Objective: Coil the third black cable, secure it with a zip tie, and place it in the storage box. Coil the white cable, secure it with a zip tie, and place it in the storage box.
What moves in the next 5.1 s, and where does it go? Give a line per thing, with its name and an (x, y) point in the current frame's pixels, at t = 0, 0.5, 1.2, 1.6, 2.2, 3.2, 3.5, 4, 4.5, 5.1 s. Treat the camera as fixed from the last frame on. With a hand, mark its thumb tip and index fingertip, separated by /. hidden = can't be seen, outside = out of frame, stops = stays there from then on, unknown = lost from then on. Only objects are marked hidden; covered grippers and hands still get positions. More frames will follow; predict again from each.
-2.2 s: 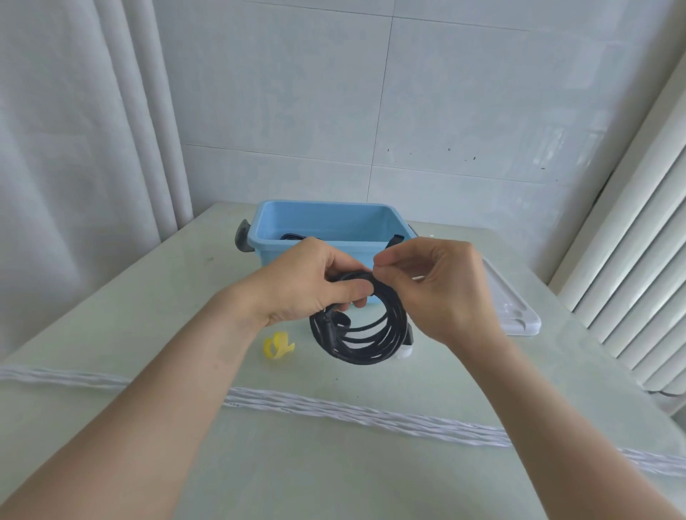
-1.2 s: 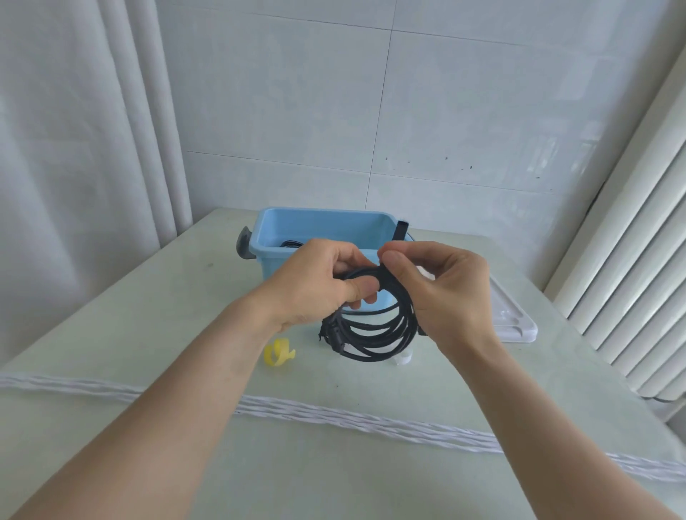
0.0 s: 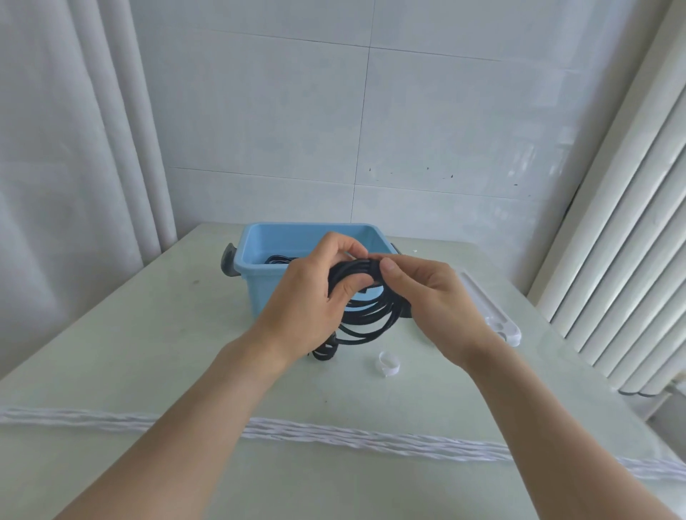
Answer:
coiled black cable with tie: (364, 300) (368, 330) (359, 315) (335, 217) (325, 250) (361, 275) hidden hidden hidden hidden
white cable with plug: hidden hidden hidden hidden hidden (319, 449) (304, 488) (269, 496) (261, 512) outside
left hand: (367, 272)/(362, 256) (366, 276)/(355, 285) (309, 228)/(309, 255) (285, 276)/(278, 256) (290, 280)/(280, 253) (287, 446)/(285, 453) (258, 481)/(259, 487) (79, 478)/(63, 489) (6, 486)/outside outside
right hand: (385, 263)/(359, 265) (362, 303)/(368, 280) (372, 282)/(373, 274) (364, 205)/(361, 220) (352, 238)/(353, 252) (349, 458)/(345, 437) (356, 461)/(358, 456) (472, 497)/(457, 483) (497, 498)/outside outside/(474, 470)

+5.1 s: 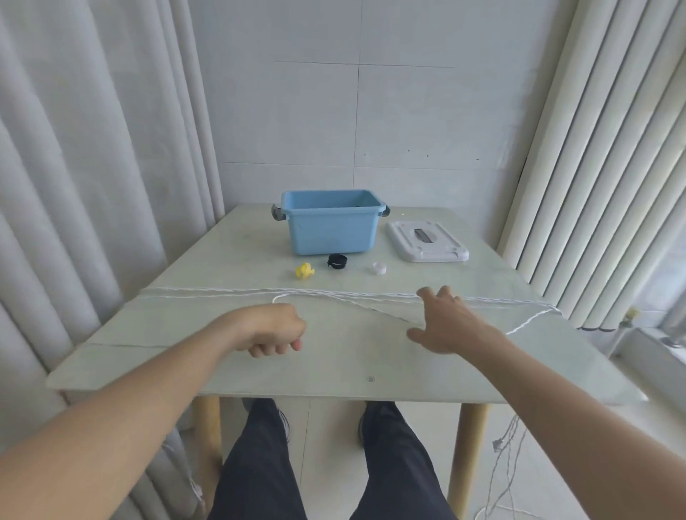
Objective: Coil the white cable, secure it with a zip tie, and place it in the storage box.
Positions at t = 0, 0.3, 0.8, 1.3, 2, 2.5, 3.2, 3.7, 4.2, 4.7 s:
white cable with plug: (359, 305) (447, 336) (401, 303) (386, 312) (408, 299) (460, 315) (491, 362) (431, 399) (364, 382) (357, 475)
left hand: (291, 328)/(293, 344) (337, 350)/(349, 361) (266, 314)/(243, 333) (343, 316)/(344, 330) (333, 294)/(340, 314) (439, 322)/(449, 337) (423, 384)/(427, 403) (418, 396)/(432, 422) (296, 370)/(320, 388) (349, 386)/(361, 411)
right hand: (409, 328)/(420, 294) (346, 345)/(343, 327) (467, 291)/(474, 307) (451, 301)/(478, 258) (510, 344)/(516, 345) (445, 359)/(434, 315) (606, 407)/(684, 471) (445, 386)/(443, 412) (422, 470)/(423, 457) outside

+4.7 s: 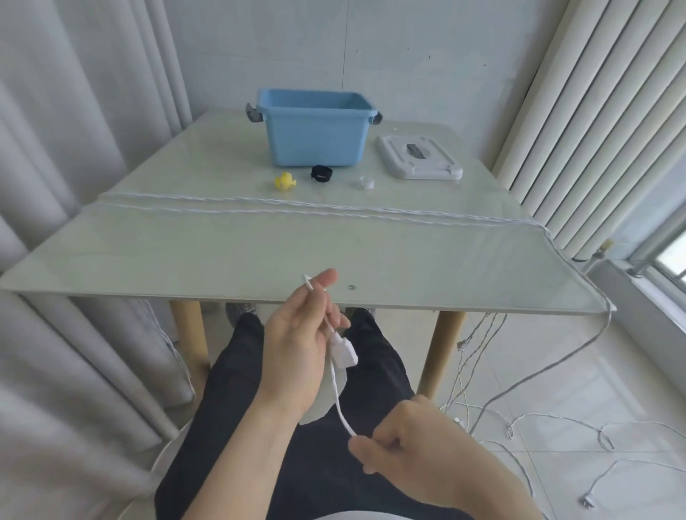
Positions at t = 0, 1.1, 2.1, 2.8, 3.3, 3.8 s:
white cable with plug: (333, 370) (372, 358) (307, 338) (337, 375) (354, 364) (302, 339)
left hand: (327, 290)/(340, 313) (352, 336)/(354, 346) (262, 321)/(274, 313) (342, 358)/(352, 389) (355, 338)/(355, 377) (272, 324)/(262, 348)
right hand: (351, 432)/(369, 461) (393, 329)/(391, 348) (382, 371)/(379, 361) (352, 365)/(361, 352) (378, 335)/(359, 388) (362, 367)/(357, 374)

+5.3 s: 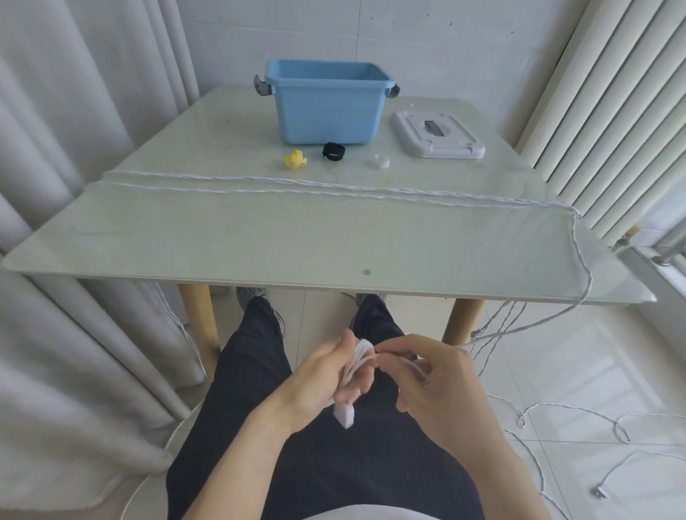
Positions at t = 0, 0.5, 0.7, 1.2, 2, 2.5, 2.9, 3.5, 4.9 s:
white cable with plug: (357, 362) (366, 376) (344, 346) (321, 344) (349, 361) (430, 315) (445, 243) (460, 260) (295, 333)
left hand: (355, 330)/(374, 373) (358, 327)/(339, 361) (307, 326)/(307, 344) (300, 318)/(310, 315) (352, 340)/(344, 367) (423, 281)/(409, 306) (454, 215)/(450, 226) (454, 233)/(456, 241) (264, 324)/(270, 324)
right hand: (385, 357)/(376, 359) (408, 366)/(411, 391) (418, 356)/(416, 369) (366, 406)/(359, 407) (391, 361)/(413, 359) (527, 263)/(541, 282) (552, 246)/(562, 242) (580, 238)/(638, 265) (412, 385)/(412, 394)

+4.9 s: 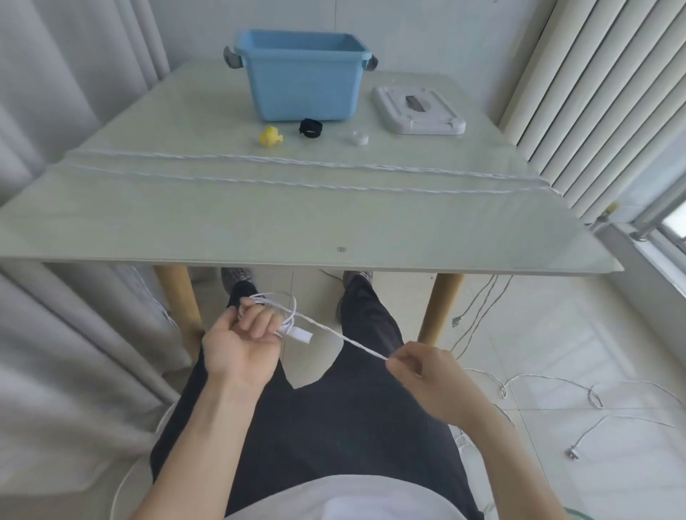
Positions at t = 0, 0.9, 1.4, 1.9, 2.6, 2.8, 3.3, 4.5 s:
white cable with plug: (273, 312) (340, 365) (342, 335) (305, 327) (293, 317) (326, 333) (349, 356) (340, 324)
left hand: (242, 304)/(247, 303) (332, 311)/(315, 355) (328, 299)/(330, 333) (273, 304)/(267, 323) (291, 298)/(304, 302) (330, 321)/(340, 336) (340, 307)/(323, 346) (320, 293)/(337, 315)
right hand: (390, 359)/(390, 368) (349, 327)/(357, 340) (352, 308)/(327, 337) (344, 341)/(347, 341) (333, 393)/(342, 405) (340, 340)/(336, 355) (356, 314)/(362, 331) (359, 305)/(348, 298)

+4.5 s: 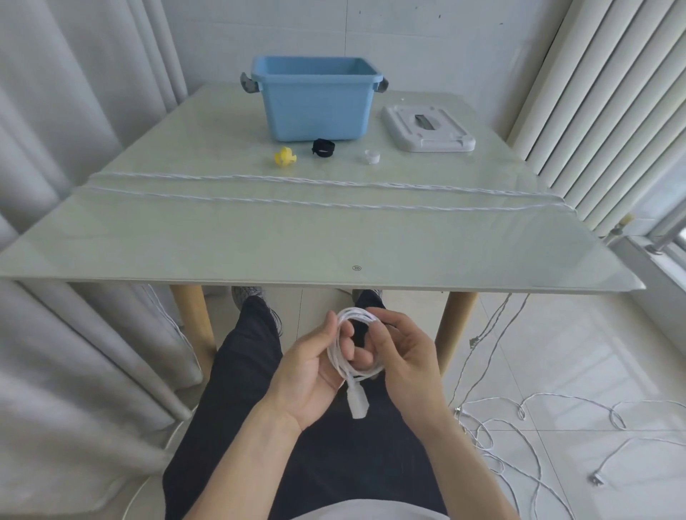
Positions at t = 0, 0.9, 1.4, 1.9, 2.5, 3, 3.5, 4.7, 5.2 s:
white cable with plug: (355, 343) (289, 351) (362, 364) (365, 368) (340, 355) (326, 349) (264, 340) (340, 387) (311, 340)
left hand: (335, 311)/(353, 334) (270, 338)/(270, 334) (366, 351)/(375, 366) (350, 341)/(328, 357) (329, 320)/(335, 345) (300, 318)/(292, 347) (214, 333)/(240, 341) (353, 359)/(349, 386) (280, 311)/(282, 332)
right hand: (374, 324)/(362, 316) (363, 408)/(370, 410) (385, 337)/(381, 354) (369, 325)/(358, 344) (358, 323)/(356, 354) (338, 357)/(335, 351) (375, 351)/(374, 352) (357, 349)/(354, 357) (378, 342)/(369, 368)

